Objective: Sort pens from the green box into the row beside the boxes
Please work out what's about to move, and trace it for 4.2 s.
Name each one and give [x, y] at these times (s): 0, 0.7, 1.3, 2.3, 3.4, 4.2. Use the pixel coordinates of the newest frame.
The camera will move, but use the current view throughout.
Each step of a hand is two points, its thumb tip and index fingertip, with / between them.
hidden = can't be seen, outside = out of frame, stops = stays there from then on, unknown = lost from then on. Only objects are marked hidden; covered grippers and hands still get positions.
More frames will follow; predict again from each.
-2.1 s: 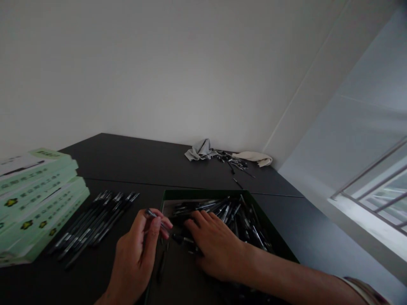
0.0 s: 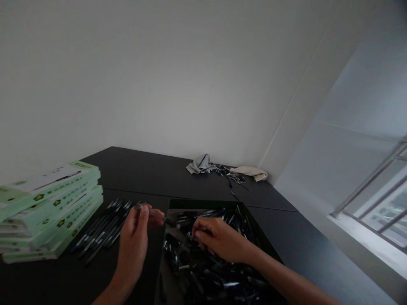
clear pen with black grip: [156, 213] [149, 214] [146, 213] [146, 212] [152, 207] [152, 209]
left hand: [149, 206]/[154, 212] [139, 203]/[144, 208] [136, 202]/[142, 208] [135, 201]/[140, 207] [148, 200]/[152, 200] [150, 205]/[151, 205]
right hand: [200, 239]/[191, 242] [189, 234]/[187, 233] [188, 224]/[190, 218] [183, 228]/[181, 227] [193, 213]/[198, 224] [192, 197]/[189, 204]

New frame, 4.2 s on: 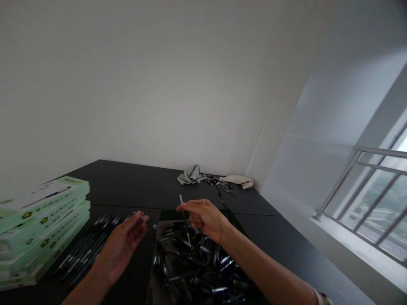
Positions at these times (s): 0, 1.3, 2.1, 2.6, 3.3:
clear pen with black grip: [144, 220] [142, 225] [153, 227] [157, 229] [155, 226]
left hand: [141, 216]/[142, 216] [146, 214]/[145, 217] [159, 219]/[158, 224] stops
right hand: [182, 205]/[179, 212] [200, 245]/[192, 241] [210, 253]/[199, 250] [200, 277]/[192, 277] [186, 253]/[185, 250]

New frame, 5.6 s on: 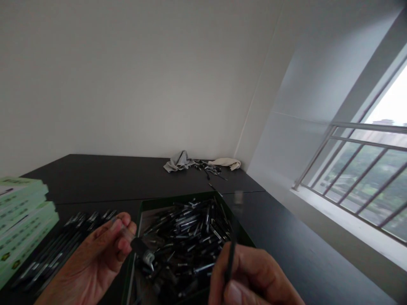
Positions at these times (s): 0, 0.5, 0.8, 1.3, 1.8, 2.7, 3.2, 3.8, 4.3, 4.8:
clear pen with black grip: [132, 241] [154, 245] [155, 244] [158, 243] [159, 240] hidden hidden [159, 236] [155, 233] [147, 244]
black ink refill: hidden [220, 250] [213, 253] [243, 279] [221, 244] [219, 253] [218, 249] [215, 253] [175, 234] [164, 225]
left hand: [119, 236]/[120, 220] [137, 242]/[137, 230] unknown

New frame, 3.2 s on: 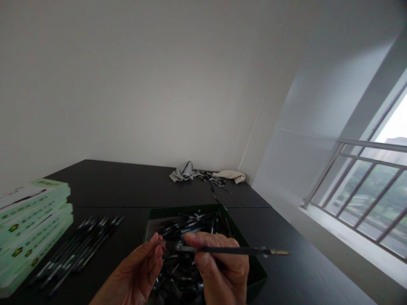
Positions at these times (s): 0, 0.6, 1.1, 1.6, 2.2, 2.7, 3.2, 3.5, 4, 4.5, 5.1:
clear pen with black grip: hidden [169, 244] [166, 240] [164, 247] [155, 242] [162, 265] [162, 267] [163, 266] [161, 263] [163, 262] [162, 267]
black ink refill: [231, 251] [228, 254] [189, 240] [179, 231] [165, 221] hidden hidden hidden hidden hidden hidden
silver pen tip cone: hidden hidden hidden hidden [188, 231] [201, 231] [195, 240] [192, 242] [188, 241] [191, 242] [190, 251]
right hand: [199, 255]/[193, 238] [197, 259]/[186, 239] [162, 254]/[156, 232] [167, 244]/[158, 260] [184, 232]/[180, 225] [201, 231]/[196, 210] [199, 236]/[192, 219] [188, 245]/[178, 242] [185, 252]/[181, 249] [190, 251]/[188, 250] [186, 254]/[196, 262]

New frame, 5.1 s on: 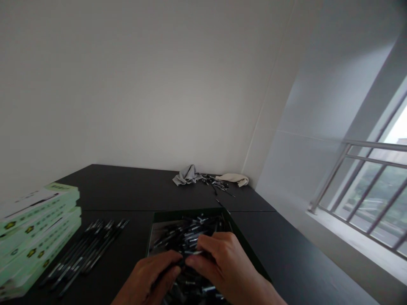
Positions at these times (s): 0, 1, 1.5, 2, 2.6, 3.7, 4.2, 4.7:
clear pen with black grip: [167, 268] [170, 267] [169, 262] [162, 251] [132, 234] [154, 251] [160, 254] [167, 256]
silver pen tip cone: [194, 252] [192, 253] hidden hidden [147, 202] [178, 231] hidden hidden
clear pen cap with black clip: hidden hidden hidden hidden hidden [194, 224] [201, 230] [188, 241]
left hand: [179, 270]/[186, 258] [179, 270]/[186, 259] [173, 270]/[182, 259] [163, 254]/[168, 241] [149, 222]/[150, 223] [164, 251]/[167, 238] unknown
right hand: [190, 255]/[200, 264] [194, 250]/[206, 271] [192, 248]/[206, 268] [181, 233]/[190, 251] [168, 278]/[167, 256] [195, 225]/[194, 225] [202, 230]/[201, 230] [185, 240]/[186, 242]

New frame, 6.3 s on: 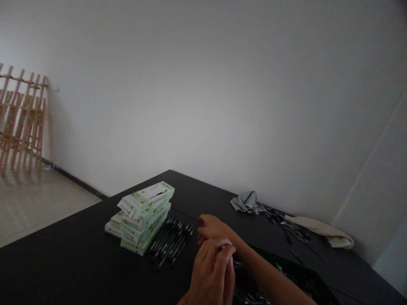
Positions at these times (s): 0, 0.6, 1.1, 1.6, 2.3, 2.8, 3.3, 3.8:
second clear pen with black grip: hidden hidden hidden hidden [285, 275] outside [312, 282] [328, 295]
second clear pen cap: hidden hidden hidden hidden hidden outside [260, 253] hidden
left hand: [225, 260]/[236, 249] [233, 263]/[240, 253] [234, 260]/[238, 249] [234, 260]/[238, 250] [237, 262]/[241, 255] outside [257, 277]/[259, 285] [266, 300]/[273, 282]
right hand: [197, 226]/[197, 224] outside/[252, 284] outside [273, 303]/[257, 291] [317, 297]/[312, 304] [324, 301]/outside [331, 270]/[315, 277] [328, 284]/[324, 289]

